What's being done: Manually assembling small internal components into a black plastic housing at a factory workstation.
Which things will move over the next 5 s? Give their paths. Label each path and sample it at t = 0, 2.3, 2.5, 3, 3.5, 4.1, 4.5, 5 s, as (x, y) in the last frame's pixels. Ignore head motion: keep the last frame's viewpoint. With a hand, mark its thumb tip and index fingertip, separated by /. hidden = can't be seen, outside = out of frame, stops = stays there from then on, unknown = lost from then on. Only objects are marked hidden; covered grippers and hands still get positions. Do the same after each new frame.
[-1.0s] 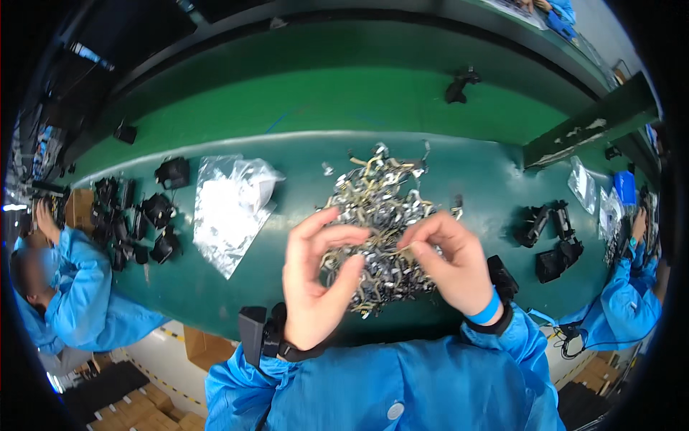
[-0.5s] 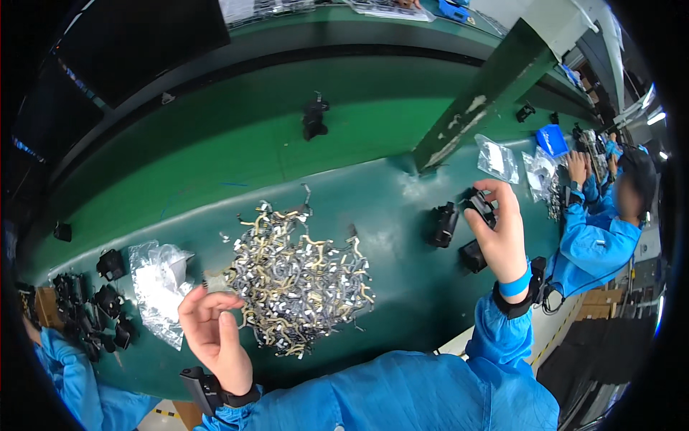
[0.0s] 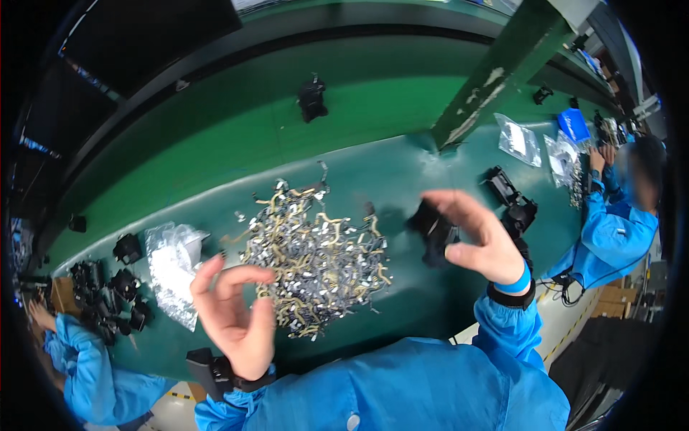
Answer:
black plastic housing: (433, 230) (320, 275) (317, 279) (315, 277) (303, 289) (304, 290) (310, 299) (303, 289)
small flex cable: (223, 256) (293, 266) (294, 264) (305, 262) hidden hidden hidden hidden
left hand: (268, 296)/(219, 253) (259, 323)/(295, 270) (256, 319)/(293, 267) (271, 326)/(308, 268) (332, 313)/(283, 275) (327, 316)/(287, 282) (324, 328)/(294, 284) (303, 303)/(289, 288)
right hand: (441, 253)/(427, 199) (316, 304)/(340, 237) (313, 311)/(330, 245) (315, 314)/(327, 243) (313, 320)/(296, 278) (333, 279)/(324, 269) (345, 290)/(329, 281) (321, 303)/(311, 272)

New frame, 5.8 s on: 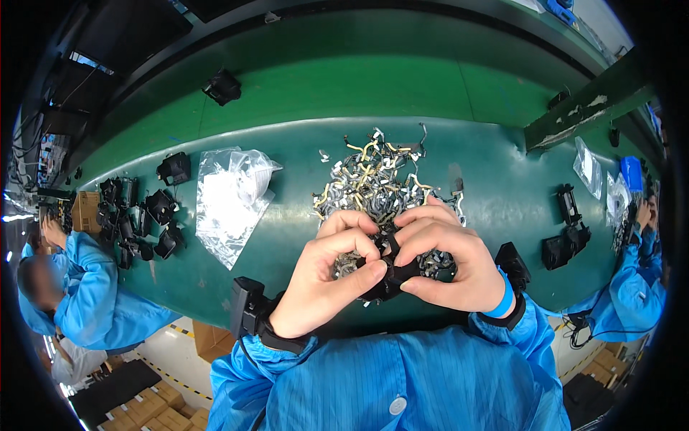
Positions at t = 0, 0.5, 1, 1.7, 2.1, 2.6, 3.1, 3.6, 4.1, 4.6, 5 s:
black plastic housing: (390, 267) (396, 270) (400, 272) (395, 279) (402, 291) (403, 278) (392, 265) (395, 277) (381, 237) (389, 60) (308, 68)
left hand: (382, 269)/(373, 269) (384, 279)/(375, 273) (375, 277)/(372, 265) (369, 274)/(371, 264) (372, 301)/(377, 285) (370, 298)/(367, 284) (368, 292)/(361, 276) (381, 301)/(376, 285) (366, 259)/(357, 246) (317, 221)/(311, 192) (334, 224)/(334, 208)
right hand: (405, 287)/(402, 264) (410, 290)/(406, 269) (409, 291)/(407, 280) (403, 298)/(402, 246) (405, 311)/(392, 257) (404, 306)/(399, 249) (424, 277)/(430, 271) (415, 270)/(427, 261) (392, 267)/(401, 225) (387, 72)/(400, 65) (438, 177)/(443, 164)

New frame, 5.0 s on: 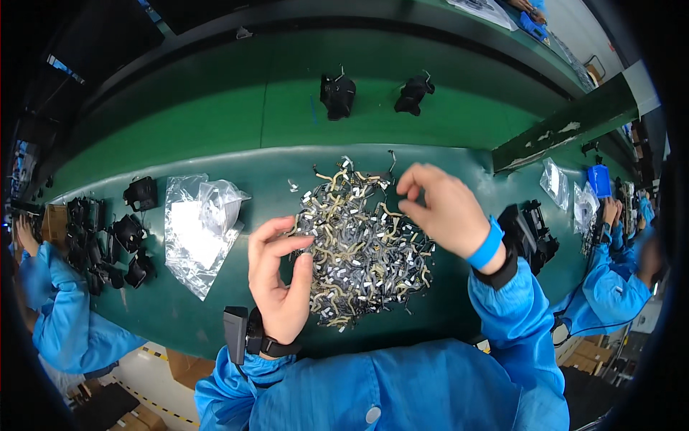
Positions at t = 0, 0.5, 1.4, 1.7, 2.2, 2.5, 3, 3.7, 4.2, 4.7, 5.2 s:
black plastic housing: hidden hidden hidden (493, 111) (493, 111) (493, 111) (493, 111) (493, 111) (493, 111) (493, 111) (443, 116)
small flex cable: hidden hidden (406, 236) (395, 261) (379, 268) (378, 263) (370, 267) (395, 238) (363, 282) (330, 289) (298, 253)
left hand: (305, 256)/(305, 240) (324, 264)/(327, 251) (357, 268)/(362, 243) (387, 273)/(390, 247) (365, 266)/(368, 260) (364, 269)/(363, 262) (355, 274)/(356, 266) (198, 212)/(194, 209) (343, 301)/(354, 287) (316, 290)/(323, 287) (290, 260)/(285, 254)
right hand: (406, 204)/(411, 190) (412, 225)/(421, 218) (417, 234)/(424, 231) (411, 253)/(416, 251) (388, 278)/(393, 269) (383, 276)/(390, 273) (378, 276)/(385, 274) (390, 259)/(401, 259) (368, 291)/(375, 292) (429, 153)/(450, 134) (441, 128)/(443, 112)

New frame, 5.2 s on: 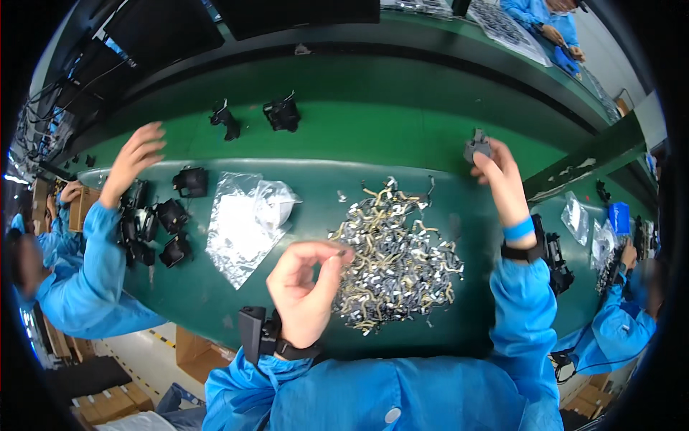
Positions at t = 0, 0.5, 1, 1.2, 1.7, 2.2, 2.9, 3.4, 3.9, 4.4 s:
black plastic housing: (478, 149) (421, 279) (432, 256) (434, 256) (454, 255) (446, 260) (439, 265) (446, 255) (417, 274) (420, 277)
small flex cable: (343, 253) (371, 265) (335, 228) (357, 237) (407, 256) (398, 252) (402, 250) hidden hidden hidden
left hand: (335, 259)/(332, 252) (373, 270)/(349, 238) (338, 275)/(325, 226) (324, 291)/(354, 236) (364, 299)/(403, 258) (353, 288)/(392, 256) (358, 288)/(396, 258) (373, 309)/(402, 261) (397, 297)/(373, 259) (397, 305)/(377, 267)
right hand: (475, 159)/(477, 145) (424, 268)/(399, 258) (396, 293)/(431, 237) (391, 292)/(438, 239) (390, 293)/(449, 243) (391, 296)/(436, 243) (387, 309)/(425, 243) (400, 289)/(415, 245) (390, 307)/(405, 253) (423, 273)/(420, 260)

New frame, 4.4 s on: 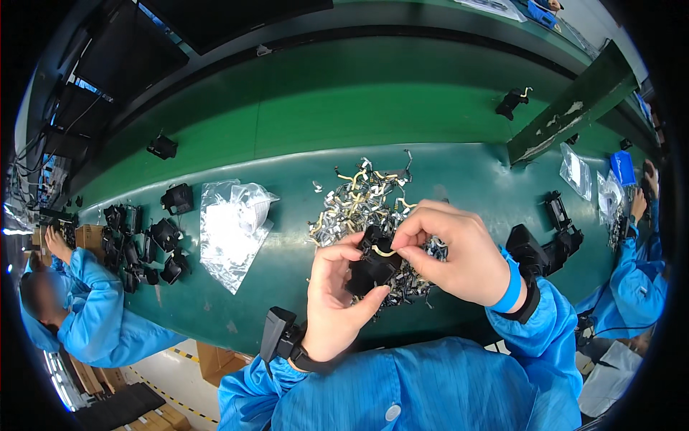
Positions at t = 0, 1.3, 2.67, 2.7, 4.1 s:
black plastic housing: (375, 262) (371, 271) (377, 286) (376, 286) (361, 284)
left hand: (386, 291)/(356, 253) (367, 269)/(366, 276) (359, 286)/(360, 273) (360, 285)/(360, 271) (349, 286)/(342, 279)
right hand: (405, 254)/(400, 241) (389, 289)/(386, 258) (395, 300)/(392, 281) (395, 300)/(392, 282) (386, 298)/(376, 264)

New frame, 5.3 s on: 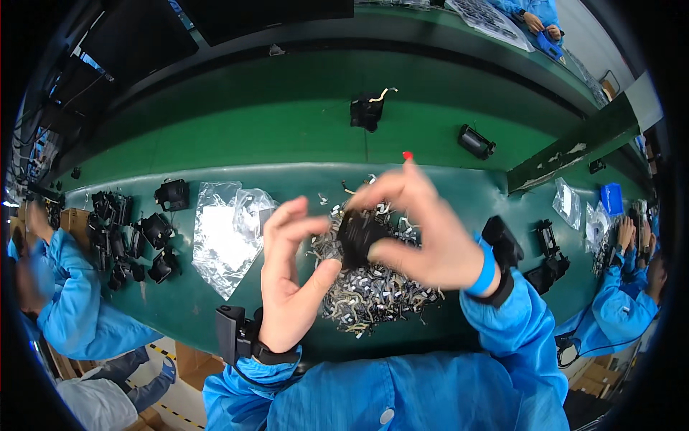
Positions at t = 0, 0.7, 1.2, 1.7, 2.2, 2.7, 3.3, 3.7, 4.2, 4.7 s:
black plastic housing: (362, 237) (382, 117) stops
black plastic housing: (475, 141) (457, 136) (445, 192) (442, 205) (442, 205) (442, 205) (442, 205) (442, 205) (442, 205) (434, 202)
small flex cable: hidden hidden (392, 250) (382, 273) (390, 278) (394, 276) (413, 264) (407, 267) (396, 293) (344, 266)
left hand: (339, 267)/(331, 240) (355, 274)/(352, 253) (389, 253)/(387, 246) (370, 274)/(365, 268) (381, 284)/(382, 278) (382, 284)/(381, 271) (258, 226)/(258, 224) (266, 232)/(264, 224) (373, 310)/(386, 300) (341, 271)/(335, 267)
right hand: (378, 238)/(375, 194) (451, 146)/(471, 123) (445, 210)/(454, 187) (393, 294)/(397, 271) (395, 282)/(393, 277) (394, 289)/(399, 282) (397, 284)/(408, 278) (407, 277)/(411, 278) (404, 294)/(403, 303) (421, 217)/(463, 194)

